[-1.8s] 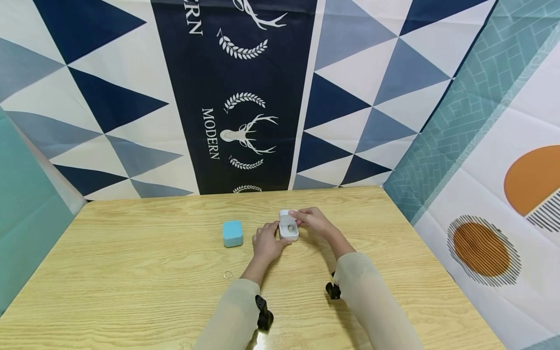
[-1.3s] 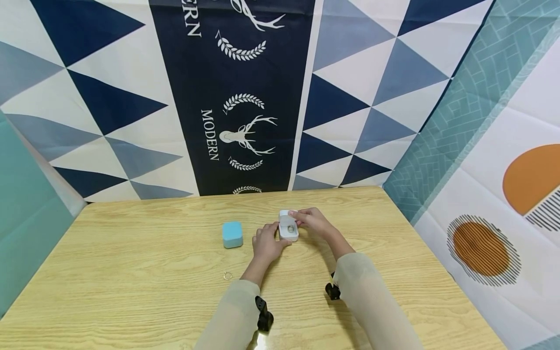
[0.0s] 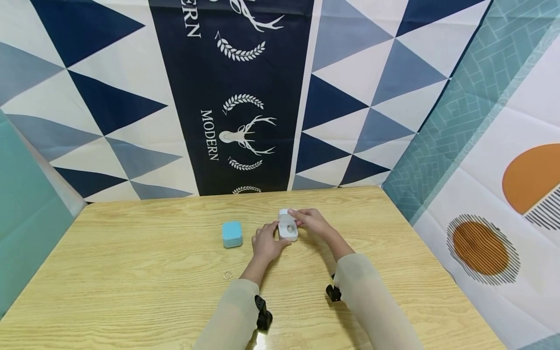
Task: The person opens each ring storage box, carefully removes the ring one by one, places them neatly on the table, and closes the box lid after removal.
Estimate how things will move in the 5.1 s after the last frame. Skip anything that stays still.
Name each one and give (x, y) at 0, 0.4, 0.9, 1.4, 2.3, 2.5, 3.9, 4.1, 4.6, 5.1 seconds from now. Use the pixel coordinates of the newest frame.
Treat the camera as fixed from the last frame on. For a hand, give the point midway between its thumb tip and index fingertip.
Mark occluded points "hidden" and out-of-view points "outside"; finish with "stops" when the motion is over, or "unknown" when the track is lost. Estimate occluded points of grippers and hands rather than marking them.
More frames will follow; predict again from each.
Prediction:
right hand: (300, 213) (304, 212) (306, 219) (304, 224) (301, 225) (301, 224) (298, 227) stops

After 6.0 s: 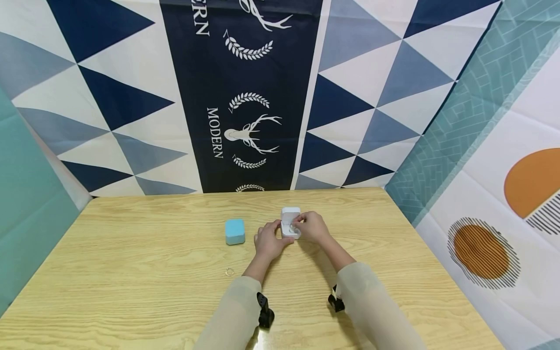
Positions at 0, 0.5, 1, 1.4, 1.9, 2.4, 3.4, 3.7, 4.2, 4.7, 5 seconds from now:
dark gold ring: (294, 226) (294, 225) (295, 225) (294, 227) (294, 230) (293, 233) (292, 239) (291, 241) (291, 245) stops
right hand: (302, 225) (303, 223) (304, 223) (303, 226) (304, 227) (302, 229) (300, 237) (299, 239) (299, 242) stops

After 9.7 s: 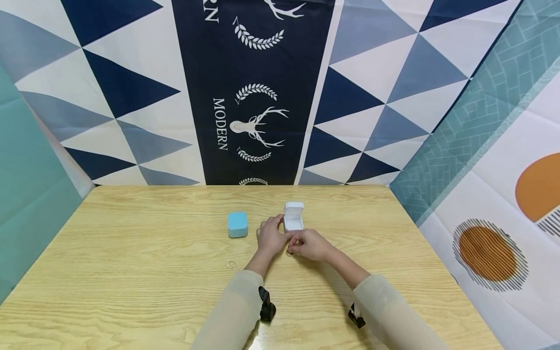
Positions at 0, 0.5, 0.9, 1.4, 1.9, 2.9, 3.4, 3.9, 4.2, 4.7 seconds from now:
right hand: (298, 250) (299, 245) (305, 236) (310, 230) (313, 223) (315, 216) (315, 211) (315, 204) (315, 204) (312, 201)

